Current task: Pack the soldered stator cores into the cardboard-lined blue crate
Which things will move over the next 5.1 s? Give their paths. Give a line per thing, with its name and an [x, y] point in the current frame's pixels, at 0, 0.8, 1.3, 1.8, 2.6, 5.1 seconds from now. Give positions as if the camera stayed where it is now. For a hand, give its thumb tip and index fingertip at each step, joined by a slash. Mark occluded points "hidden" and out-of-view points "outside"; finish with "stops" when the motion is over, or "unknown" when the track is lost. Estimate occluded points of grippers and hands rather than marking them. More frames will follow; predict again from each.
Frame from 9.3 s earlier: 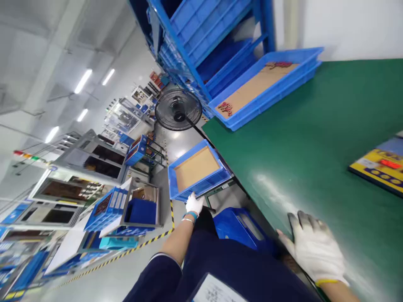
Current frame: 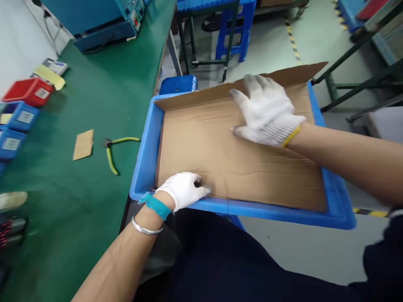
left hand: [209, 187]/[199, 187] [184, 162]/[170, 152] [186, 164]/[174, 157] [194, 182]/[174, 156] [192, 187]/[173, 158] [222, 200]/[204, 191]
right hand: [230, 130]/[230, 93] [255, 126]/[276, 104] [248, 122]/[268, 108] [247, 121]/[265, 112] [189, 132]/[187, 120] [277, 130]/[270, 125]

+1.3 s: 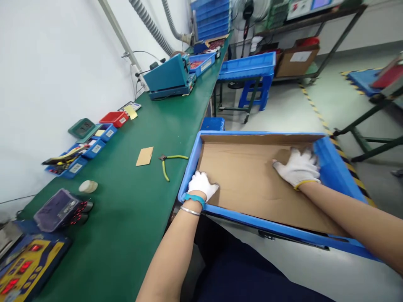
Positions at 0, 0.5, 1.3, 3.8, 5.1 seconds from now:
left hand: [217, 184]/[205, 177] [223, 202]/[205, 176] [220, 207]/[204, 178] [251, 222]/[232, 212] unknown
right hand: [273, 159]/[291, 150] [272, 158]/[288, 153] [219, 159]/[217, 150] [302, 169]/[294, 164] unknown

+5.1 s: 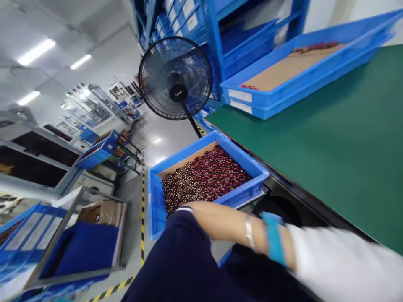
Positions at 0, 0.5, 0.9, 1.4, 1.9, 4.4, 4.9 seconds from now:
handful of red-and-black stator cores: hidden [240, 179] [240, 178] [240, 178] [237, 175] hidden [387, 114]
handful of red-and-black stator cores: hidden [219, 154] [219, 154] [219, 154] [219, 154] [219, 152] [281, 133]

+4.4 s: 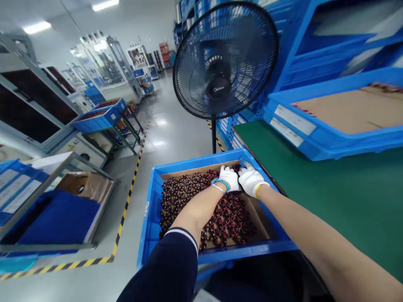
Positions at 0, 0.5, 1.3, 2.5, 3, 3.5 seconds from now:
handful of red-and-black stator cores: [238, 174] [348, 197] outside hidden hidden hidden
handful of red-and-black stator cores: [239, 228] [239, 228] [239, 228] [239, 228] [242, 215] [245, 218]
left hand: [239, 187]/[235, 176] [335, 207]/[329, 191] [248, 168]/[242, 163] outside [235, 238]/[238, 203] [242, 236]/[240, 200]
right hand: [241, 179]/[237, 178] [352, 216]/[348, 200] outside/[392, 281] unknown

